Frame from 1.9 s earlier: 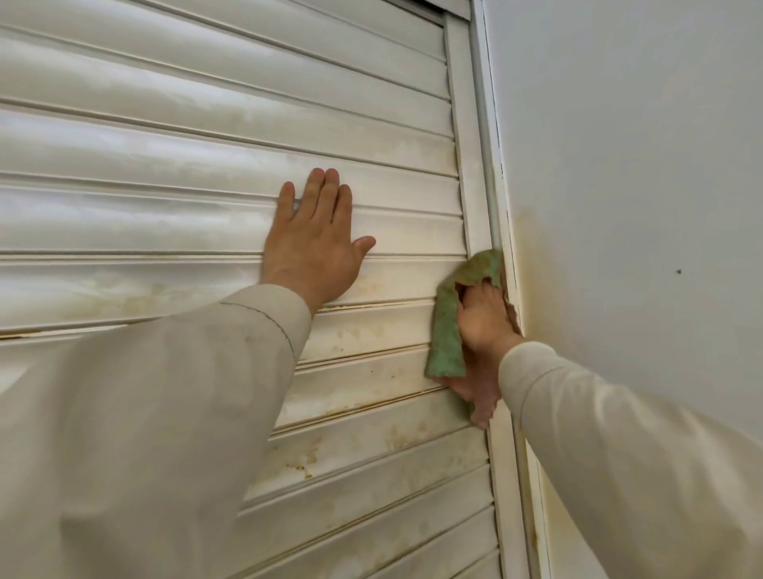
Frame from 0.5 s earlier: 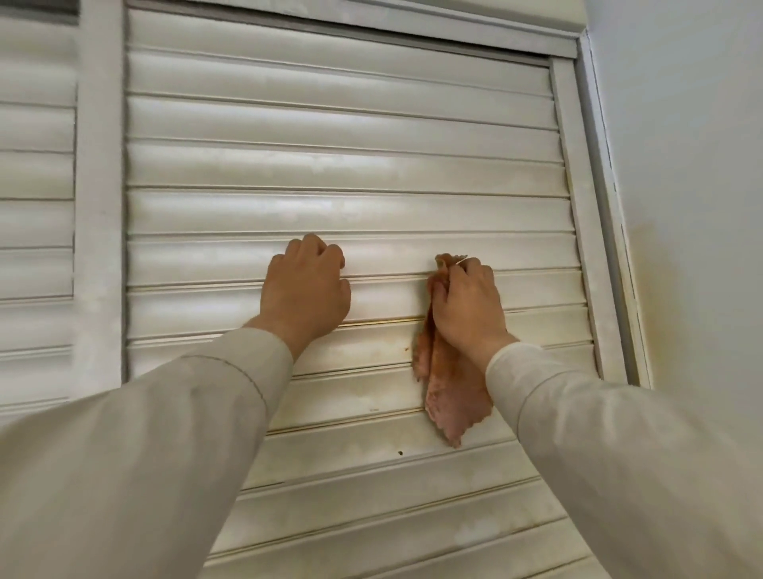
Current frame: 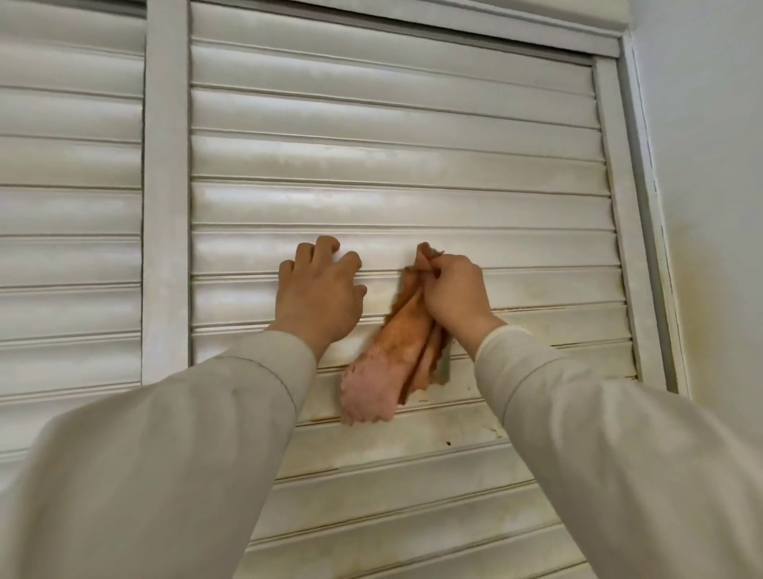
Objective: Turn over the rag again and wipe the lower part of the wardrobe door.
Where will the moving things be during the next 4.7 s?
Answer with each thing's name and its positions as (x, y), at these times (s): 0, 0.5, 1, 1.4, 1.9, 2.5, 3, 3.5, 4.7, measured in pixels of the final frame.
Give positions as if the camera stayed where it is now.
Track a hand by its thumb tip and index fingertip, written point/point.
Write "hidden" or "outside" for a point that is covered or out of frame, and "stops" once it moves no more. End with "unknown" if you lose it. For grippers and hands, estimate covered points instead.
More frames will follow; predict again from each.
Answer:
green and pink rag: (399, 344) (433, 337) (524, 330) (598, 324) (502, 336) (360, 317) (298, 338) (227, 343) (302, 343)
left hand: (360, 283)/(353, 263) (388, 266)/(373, 261) (442, 262)/(430, 270) (450, 261)/(439, 267) (434, 266)/(431, 270) (156, 259)/(133, 279) (145, 276)/(151, 302) stops
right hand: (426, 270)/(422, 280) (406, 272)/(431, 270) (505, 267)/(527, 268) (601, 250)/(602, 269) (496, 263)/(507, 269) (359, 262)/(353, 274) (289, 266)/(294, 278) (196, 273)/(211, 278) (314, 267)/(350, 236)

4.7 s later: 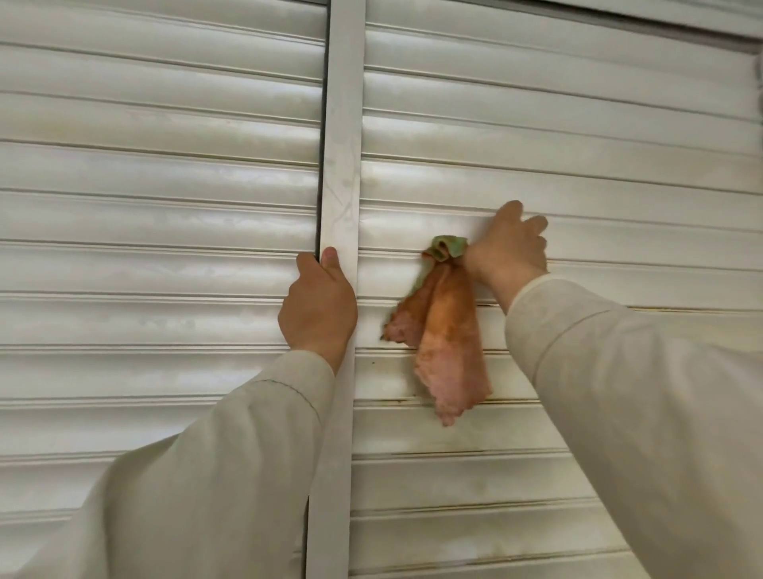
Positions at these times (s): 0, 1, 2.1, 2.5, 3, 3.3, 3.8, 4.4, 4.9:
green and pink rag: (445, 325) (497, 332) (527, 378) (579, 380) (624, 379) (666, 378) (731, 375) (753, 376) outside
left hand: (324, 248)/(318, 270) (323, 252)/(315, 269) (330, 268)/(315, 272) (491, 267)/(489, 263) (602, 275)/(598, 273) (643, 276)/(636, 274) (645, 267)/(634, 270) (636, 272)/(634, 278) (641, 274)/(642, 280)
right hand: (467, 250)/(504, 221) (490, 269)/(491, 290) (521, 310)/(523, 302) (581, 313)/(585, 303) (628, 312)/(642, 307) (664, 317)/(679, 313) (733, 305)/(750, 310) (757, 340)/outside outside

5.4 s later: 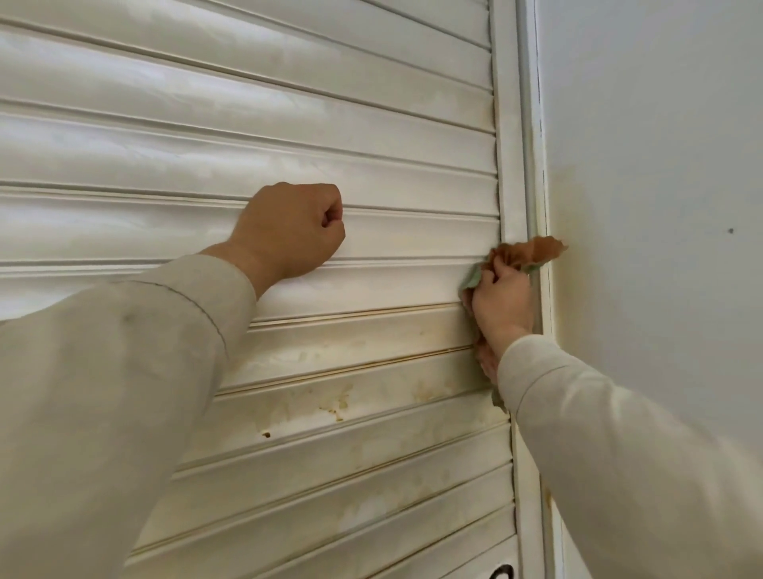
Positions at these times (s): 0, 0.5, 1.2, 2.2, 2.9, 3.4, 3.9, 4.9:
green and pink rag: (491, 275) (496, 257) (542, 295) (516, 317) (529, 323) (425, 381) (412, 366) (400, 413)
left hand: (333, 216)/(332, 225) (332, 215)/(332, 225) (334, 218)/(332, 225) (333, 235)/(335, 243) (318, 272)/(319, 284) (278, 269)/(281, 284) outside outside
right hand: (490, 268)/(488, 256) (490, 247)/(484, 237) (489, 275)/(514, 254) (469, 304)/(484, 279) (486, 320)/(473, 309) (423, 334)/(405, 312) (418, 321)/(406, 315) (406, 327)/(398, 335)

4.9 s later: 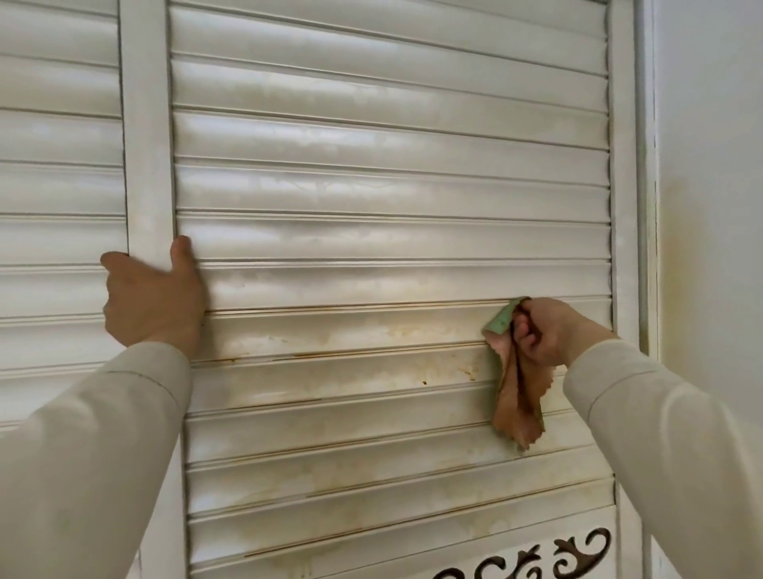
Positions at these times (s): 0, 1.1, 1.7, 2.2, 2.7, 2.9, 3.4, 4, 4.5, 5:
green and pink rag: (515, 372) (459, 380) (347, 385) (217, 399) (275, 364) (241, 331) (275, 327) (238, 338) (269, 395) (228, 431)
left hand: (176, 237)/(131, 269) (176, 235)/(132, 265) (173, 240)/(134, 264) (175, 248)/(138, 262) (175, 249)/(141, 265) (173, 249)/(140, 264) (134, 251)/(139, 268) stops
right hand: (520, 308)/(516, 313) (445, 313)/(442, 307) (333, 314)/(324, 309) (208, 323)/(186, 320) (300, 276)/(283, 280) (221, 251)/(207, 252) (261, 250)/(244, 257) (230, 266)/(214, 272) (253, 324)/(245, 331) (223, 354)/(212, 365)

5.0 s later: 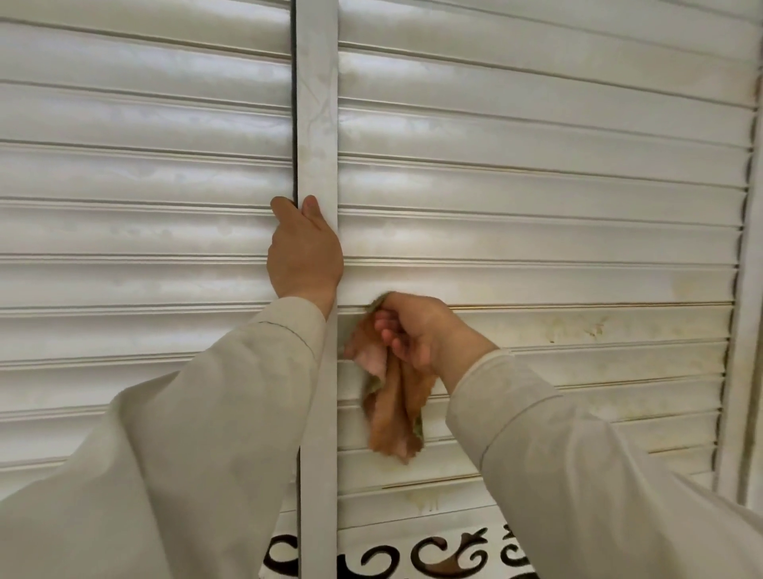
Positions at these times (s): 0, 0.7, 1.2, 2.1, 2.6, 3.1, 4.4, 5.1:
green and pink rag: (390, 380) (365, 396) (498, 388) (440, 388) (525, 382) (643, 374) (726, 366) (683, 321)
left hand: (303, 198)/(294, 213) (302, 199)/(293, 215) (300, 201)/(290, 215) (395, 212)/(385, 203) (512, 225)/(504, 228) (564, 223)/(557, 227) (642, 222)/(640, 225) (643, 227)/(638, 229)
right hand: (376, 306)/(374, 315) (360, 321)/(354, 317) (487, 318)/(488, 316) (438, 321)/(437, 317) (529, 320)/(531, 314) (639, 315)/(641, 309) (722, 310)/(720, 307) (663, 256)/(664, 273)

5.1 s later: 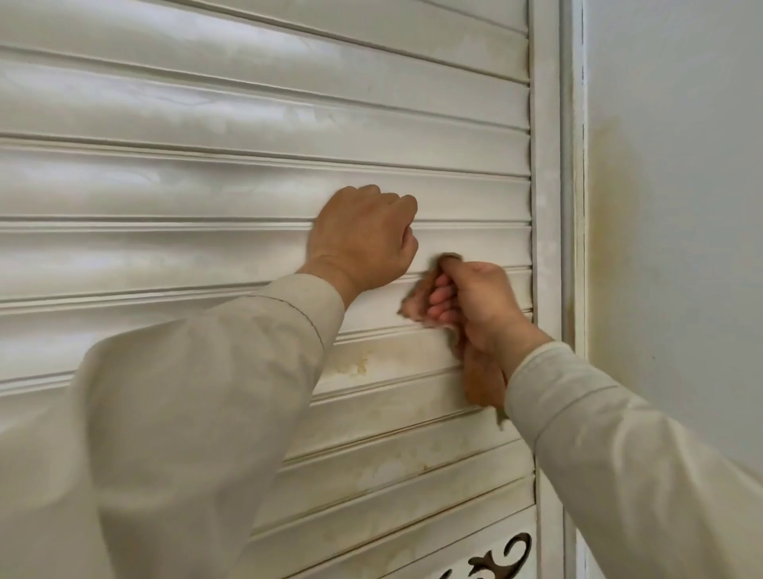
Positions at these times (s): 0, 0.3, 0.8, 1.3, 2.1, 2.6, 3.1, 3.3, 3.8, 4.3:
green and pink rag: (465, 344) (504, 314) (498, 344) (451, 340) (529, 369) (528, 378) (423, 395) (421, 396) (368, 413) (268, 439)
left hand: (401, 227)/(392, 230) (402, 224)/(392, 229) (402, 224)/(392, 230) (402, 227)/(392, 232) (401, 223)/(390, 228) (400, 225)/(389, 230) (402, 244)/(394, 248) (328, 276)/(318, 281) outside outside
right hand: (442, 262)/(440, 283) (503, 258)/(505, 271) (458, 276)/(474, 303) (451, 262)/(459, 277) (562, 309)/(539, 333) (526, 333)/(518, 325) (430, 353)/(423, 342) (425, 354)/(420, 340) (374, 360)/(373, 340) (266, 380)/(255, 361)

